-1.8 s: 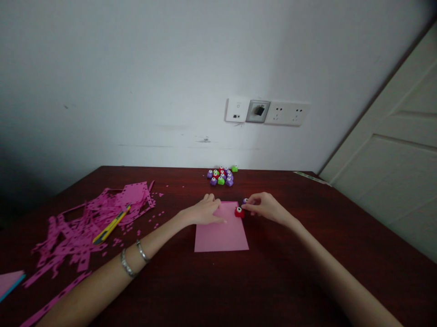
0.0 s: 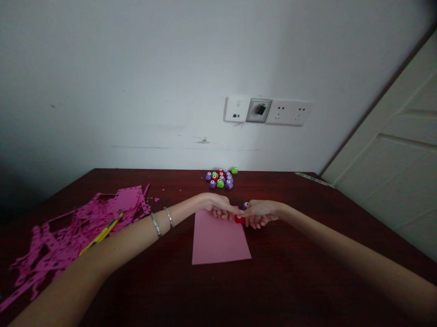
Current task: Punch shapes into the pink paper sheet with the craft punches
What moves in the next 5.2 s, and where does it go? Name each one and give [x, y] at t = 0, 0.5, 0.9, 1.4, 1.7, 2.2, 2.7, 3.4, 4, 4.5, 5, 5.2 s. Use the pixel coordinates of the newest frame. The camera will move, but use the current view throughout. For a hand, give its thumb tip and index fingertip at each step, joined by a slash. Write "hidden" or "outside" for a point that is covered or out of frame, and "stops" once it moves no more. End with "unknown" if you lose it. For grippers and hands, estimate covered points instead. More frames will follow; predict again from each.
left hand: [243, 216]/[230, 221] [242, 217]/[229, 222] [244, 217]/[230, 224] [244, 218]/[226, 216] [243, 219]/[230, 222] [242, 217]/[230, 223] [247, 221]/[232, 225] [232, 241]/[227, 218] [233, 239]/[228, 219] [232, 229]/[227, 215] [220, 207]/[219, 205] [218, 207]/[219, 209]
right hand: [236, 215]/[248, 227] [234, 216]/[247, 226] [234, 216]/[246, 226] [236, 218]/[246, 226] [234, 217]/[245, 225] [233, 217]/[244, 225] [236, 218]/[246, 228] [236, 214]/[250, 223] [240, 222]/[240, 221] [241, 222]/[242, 220] [244, 220]/[245, 217] [245, 218]/[246, 216]

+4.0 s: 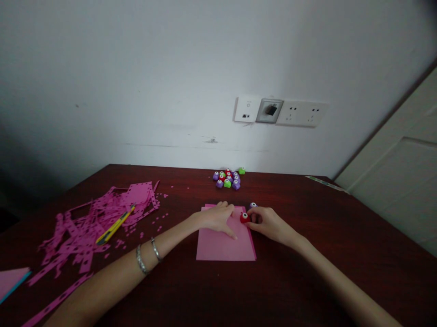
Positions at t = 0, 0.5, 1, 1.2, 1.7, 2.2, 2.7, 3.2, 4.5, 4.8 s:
red craft punch: [245, 218] [247, 217] [250, 215] [251, 213] [253, 215] [266, 214] stops
left hand: [239, 239]/[234, 219] [238, 229]/[233, 214] [227, 206]/[226, 205] [225, 206]/[225, 208] [223, 206]/[224, 207] [223, 207]/[224, 207] [223, 207]/[223, 208] [221, 207]/[223, 206] [221, 186]/[217, 187] [221, 187]/[219, 184]
right hand: [246, 223]/[246, 221] [247, 222]/[249, 220] [251, 221]/[252, 218] [252, 219]/[253, 217] [254, 221]/[255, 219] [268, 220]/[267, 216] [265, 218]/[266, 215] [273, 214]/[270, 210] [280, 206]/[279, 209] [281, 205]/[279, 208]

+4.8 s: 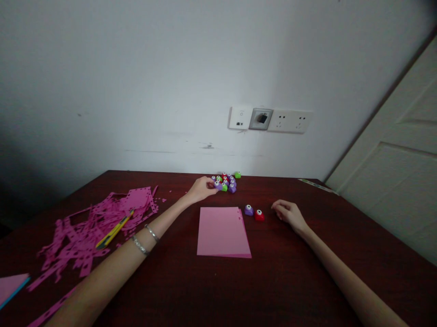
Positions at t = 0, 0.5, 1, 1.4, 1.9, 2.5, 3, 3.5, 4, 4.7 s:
purple craft punch: [218, 186] [222, 207] [233, 221] [235, 225] [242, 212] [249, 207] [247, 209] [250, 216] stops
left hand: [218, 190]/[216, 188] [222, 212]/[221, 208] [232, 228]/[232, 222] [235, 231]/[237, 225] [208, 216]/[204, 208] [207, 217]/[206, 206] [207, 215]/[209, 206] [209, 204]/[209, 205] stops
right hand: [274, 206]/[273, 209] [273, 205]/[272, 208] [242, 228]/[238, 221] [241, 232]/[241, 227] [242, 218]/[243, 214] [250, 213]/[251, 210] [249, 216]/[249, 213] [253, 221]/[252, 217] [251, 221]/[253, 217] [249, 221]/[252, 217]

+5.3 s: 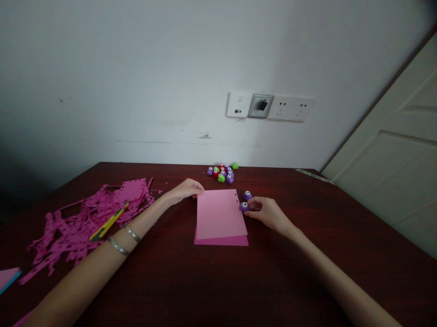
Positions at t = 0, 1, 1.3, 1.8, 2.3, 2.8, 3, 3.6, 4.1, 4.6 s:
light pink paper sheet: [220, 213] [220, 217] [219, 221] stops
left hand: [205, 193]/[206, 194] [207, 197]/[207, 197] [208, 202]/[207, 200] [206, 200]/[208, 202] [231, 200]/[226, 207] [246, 207]/[232, 219] [247, 212]/[233, 219] [245, 213]/[233, 221] [245, 210]/[234, 212] [230, 225]/[228, 208]
right hand: [246, 212]/[247, 208] [243, 215]/[239, 210] [243, 217]/[239, 211] [246, 214]/[244, 210] [238, 205]/[248, 221] [237, 208]/[248, 220] [237, 207]/[248, 221] [235, 210]/[248, 221] [234, 208]/[250, 219] [241, 206]/[246, 211]

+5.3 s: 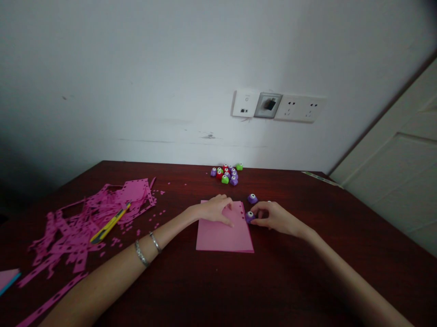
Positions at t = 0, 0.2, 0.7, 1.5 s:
purple craft punch: [250, 217] [259, 214] [262, 216] [262, 217]
right hand: [252, 221]/[250, 217] [261, 219]/[259, 215] [263, 220]/[261, 217] [280, 201]/[283, 208]

